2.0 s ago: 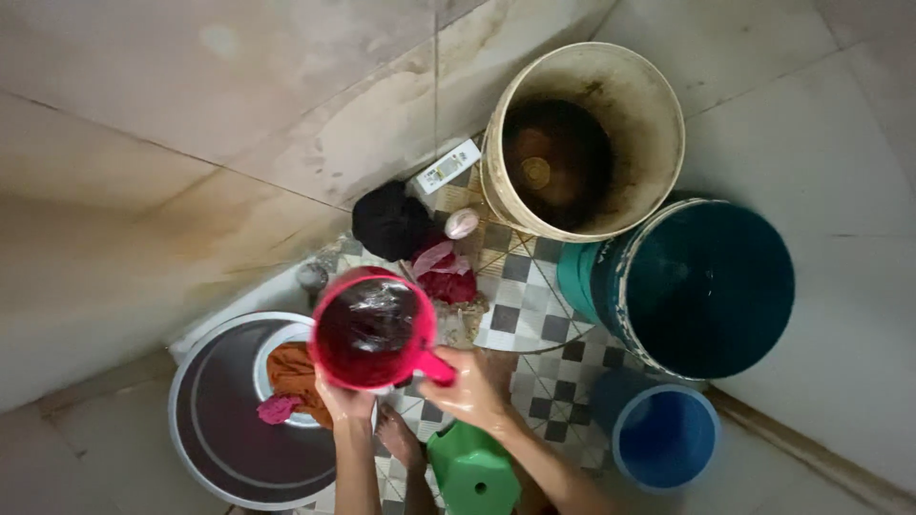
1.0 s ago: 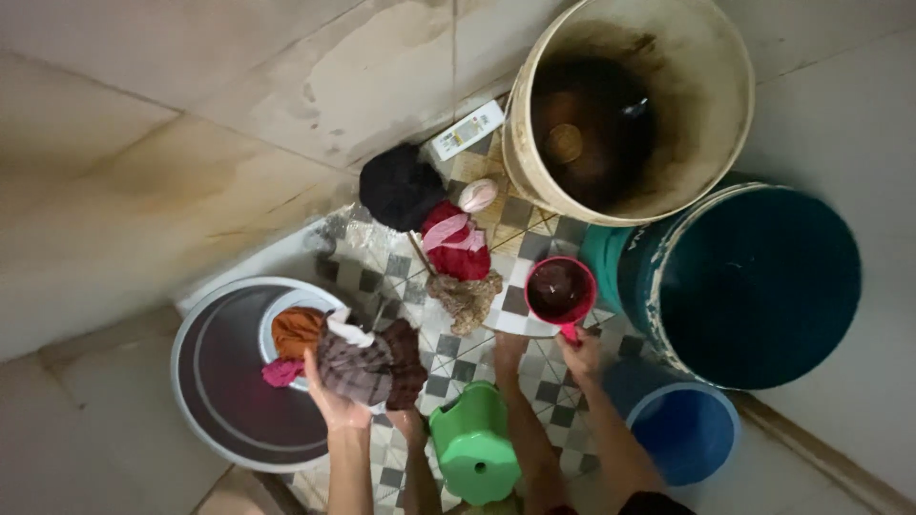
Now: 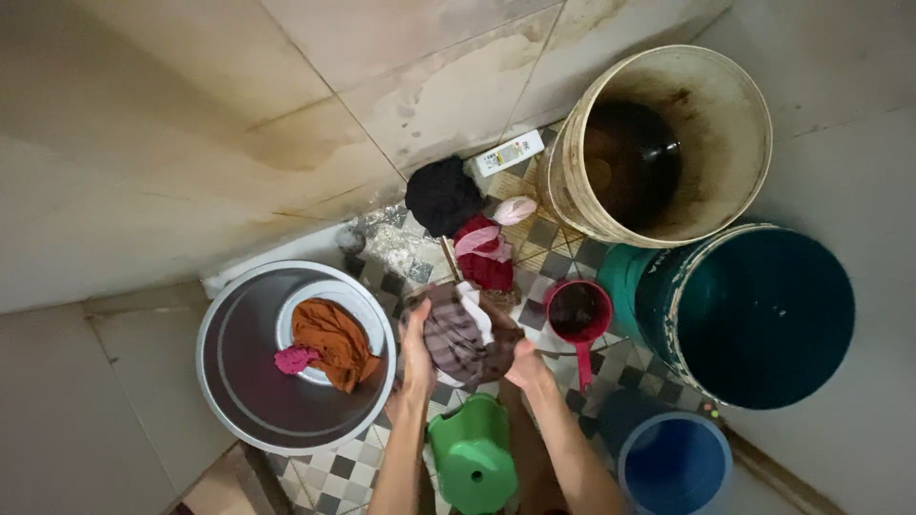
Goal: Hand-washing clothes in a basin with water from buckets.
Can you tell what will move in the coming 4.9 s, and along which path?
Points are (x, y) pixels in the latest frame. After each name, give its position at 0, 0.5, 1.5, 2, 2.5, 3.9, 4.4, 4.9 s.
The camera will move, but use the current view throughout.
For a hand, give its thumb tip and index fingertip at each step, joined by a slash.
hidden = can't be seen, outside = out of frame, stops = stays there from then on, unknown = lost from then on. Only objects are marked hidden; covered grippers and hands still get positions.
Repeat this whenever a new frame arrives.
brown plaid garment with white band: (461, 333) (415, 339) (368, 334) (385, 353) (388, 334) (347, 395) (308, 369) (308, 369)
left hand: (421, 303)/(433, 290) (424, 325)/(418, 303) (386, 320)/(356, 284) (404, 355)/(381, 325) (412, 317)/(383, 315) (312, 389)/(300, 390) (315, 423)/(316, 416) (469, 403)/(471, 382)
right hand: (538, 339)/(471, 298) (419, 403)/(420, 346) (388, 382)/(387, 353) (420, 431)/(396, 376) (394, 368)/(398, 341) (352, 425)/(358, 381) (445, 365)/(451, 348) (491, 317)/(509, 290)

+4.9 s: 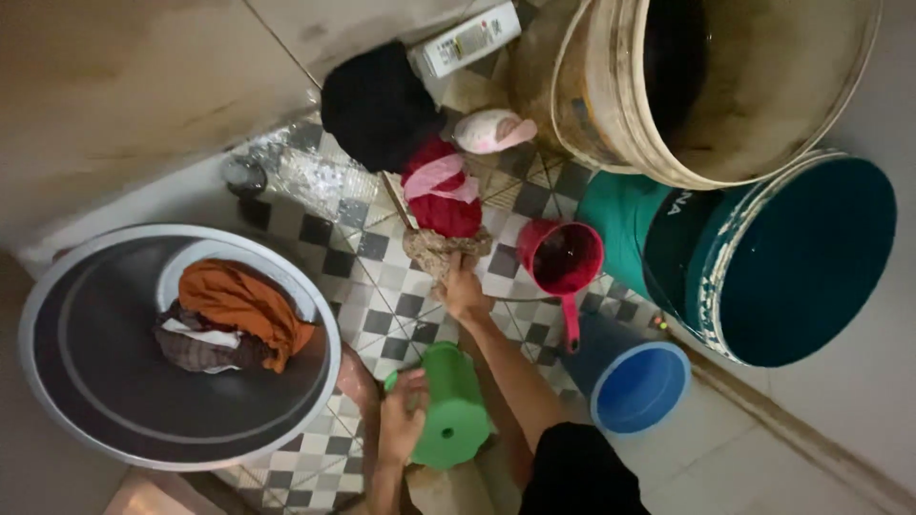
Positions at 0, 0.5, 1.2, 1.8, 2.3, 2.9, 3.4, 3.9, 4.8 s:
pink plastic water scoop: (563, 257) (563, 257) (524, 282) (573, 340) (531, 384) (415, 363) (377, 453) (781, 357) (691, 289)
beige patterned cloth: (445, 253) (436, 363) (365, 401) (367, 398) (374, 369) hidden hidden (360, 340) (360, 393)
left hand: (418, 396)/(417, 370) (404, 348)/(410, 335) (318, 374)/(341, 348) (322, 368)/(349, 346) (361, 345)/(376, 328) (349, 337)/(368, 321) (340, 346)/(365, 320) (324, 352)/(351, 335) (319, 390)/(330, 376)
right hand: (436, 285)/(456, 250) (452, 397)/(449, 352) (526, 336)/(523, 328) (581, 412)/(573, 404) (569, 487)/(580, 456) (483, 461)/(492, 432) (499, 503)/(485, 470) (750, 465)/(789, 474) (719, 348)/(736, 346)

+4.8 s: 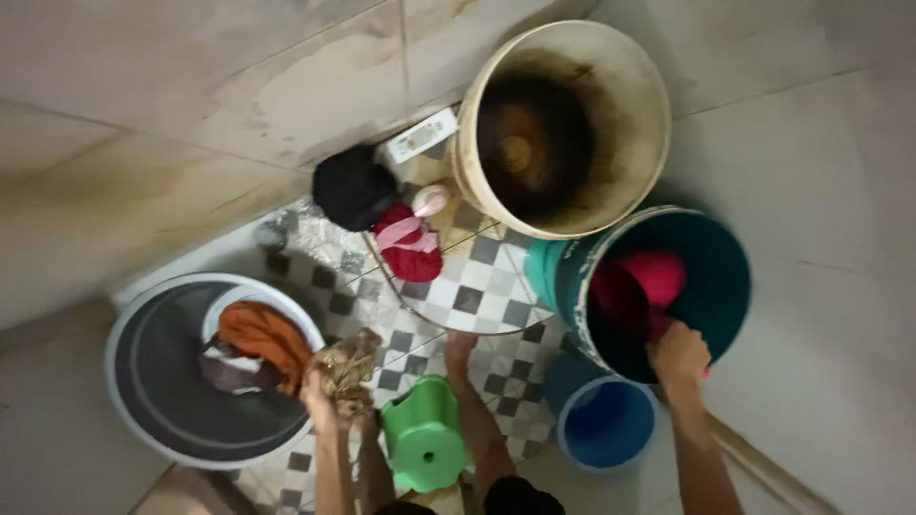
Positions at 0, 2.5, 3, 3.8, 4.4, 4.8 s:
pink plastic water scoop: (635, 292) (602, 379) (441, 367) (390, 337) (400, 346) (409, 330)
beige patterned cloth: (348, 372) (312, 365) (357, 354) (366, 339) (358, 379) (369, 364)
left hand: (317, 370)/(327, 360) (308, 372)/(318, 352) (309, 353)/(348, 325) (340, 330)/(360, 313) (325, 353)/(350, 335) (335, 348)/(367, 335)
right hand: (654, 342)/(671, 340) (627, 492)/(636, 469) (481, 445)/(487, 415) (422, 407)/(429, 382) (439, 412)/(451, 384) (448, 402)/(456, 375)

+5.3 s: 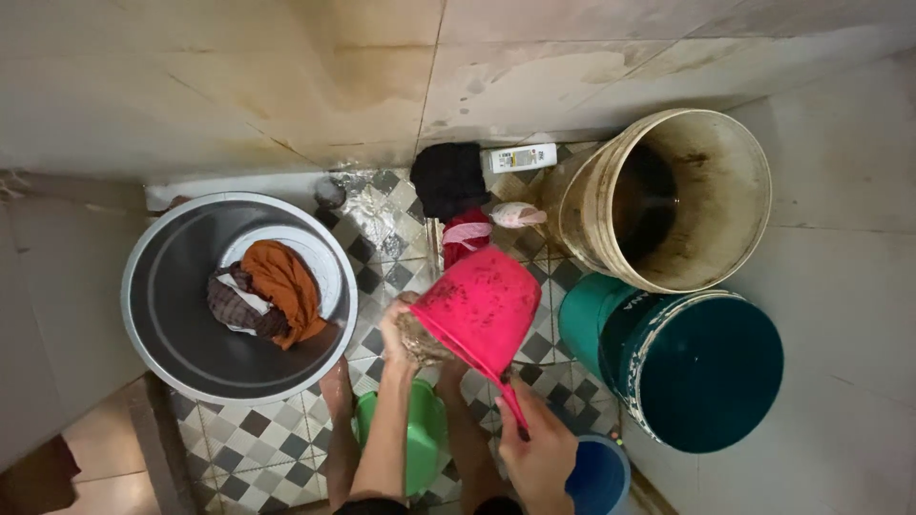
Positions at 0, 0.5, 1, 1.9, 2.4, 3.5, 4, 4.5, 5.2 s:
pink plastic water scoop: (478, 312) (460, 310) (557, 346) (665, 365) (648, 354) (692, 420) (538, 378) (487, 353) (480, 344)
beige patterned cloth: (419, 339) (422, 335) (425, 331) (398, 356) (397, 370) (405, 353) (412, 352) (404, 343) (404, 345)
left hand: (405, 304)/(414, 301) (396, 300)/(420, 290) (403, 302)/(416, 298) (383, 344)/(396, 319) (384, 347)/(399, 349) (396, 366)/(394, 335) (410, 360)/(425, 324) (397, 331)/(414, 326) (411, 336)/(412, 332)
right hand: (503, 399)/(514, 374) (497, 391)/(509, 368) (556, 419)/(578, 404) (667, 432)/(685, 407) (649, 411)/(666, 409) (686, 498)/(669, 480) (559, 464)/(565, 437) (516, 437)/(529, 410) (511, 430)/(519, 401)

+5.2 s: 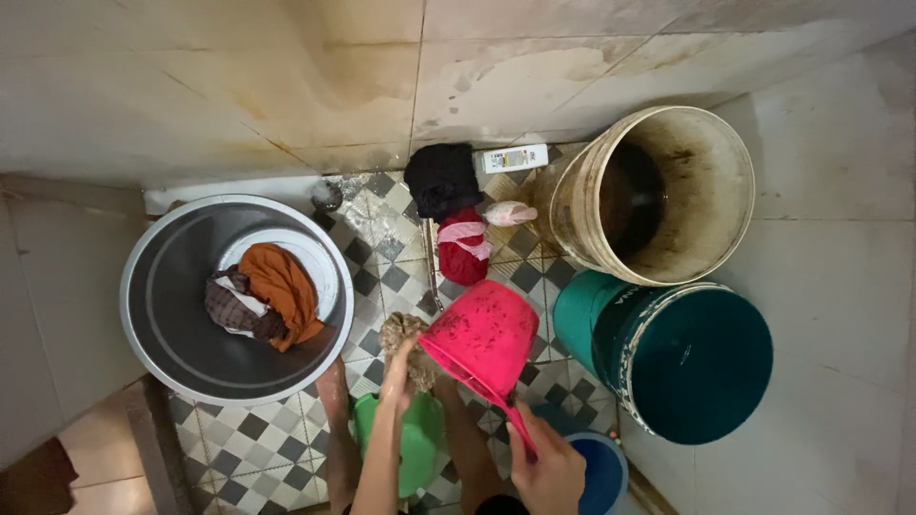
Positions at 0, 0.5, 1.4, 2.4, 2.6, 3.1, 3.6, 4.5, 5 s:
pink plastic water scoop: (481, 340) (465, 349) (510, 389) (673, 383) (649, 374) (643, 349) (723, 437) (494, 400) (469, 373)
beige patterned cloth: (406, 348) (398, 339) (399, 349) (383, 382) (376, 383) (385, 379) (378, 381) (391, 364) (389, 339)
left hand: (413, 338)/(415, 335) (392, 332)/(400, 329) (381, 334)/(398, 329) (375, 365)/(382, 359) (371, 367)/(386, 363) (368, 371)/(378, 363) (385, 373)/(387, 363) (399, 354)/(396, 355) (405, 343)/(383, 331)
right hand: (514, 426)/(522, 396) (509, 428)/(513, 407) (540, 458)/(548, 446) (665, 447)/(680, 421) (640, 426)/(654, 417) (638, 410)/(634, 395) (698, 512)/(693, 497) (512, 483)/(523, 462) (491, 458)/(493, 438)

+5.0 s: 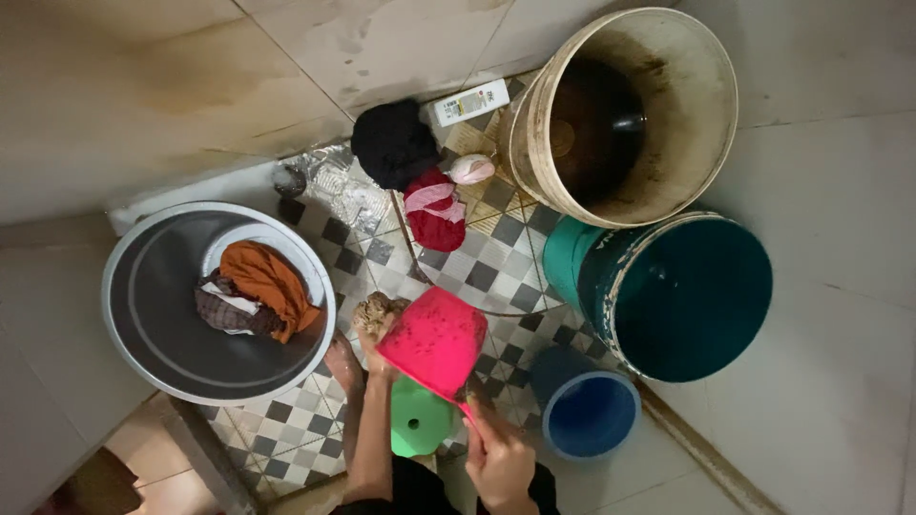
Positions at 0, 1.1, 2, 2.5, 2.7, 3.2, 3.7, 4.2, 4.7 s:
pink plastic water scoop: (434, 342) (519, 276) (497, 257) (490, 250) stops
beige patterned cloth: (376, 315) (363, 331) (333, 322) (352, 328) (341, 329) (346, 327) (377, 292) (368, 283) (357, 280)
left hand: (391, 316)/(370, 308) (366, 318)/(369, 309) (329, 319)/(336, 305) (360, 334)/(347, 307) (361, 330)/(351, 299) (391, 357)/(387, 319) (405, 316)/(350, 276) (393, 293)/(372, 277) (382, 294)/(344, 271)
right hand: (471, 421)/(472, 401) (524, 314)/(533, 314) (502, 295)/(518, 284) (405, 282)/(355, 268) (370, 287)/(322, 285) (340, 350)/(318, 291) (345, 290)/(355, 293) (340, 263)/(340, 274) (337, 262)/(345, 273)

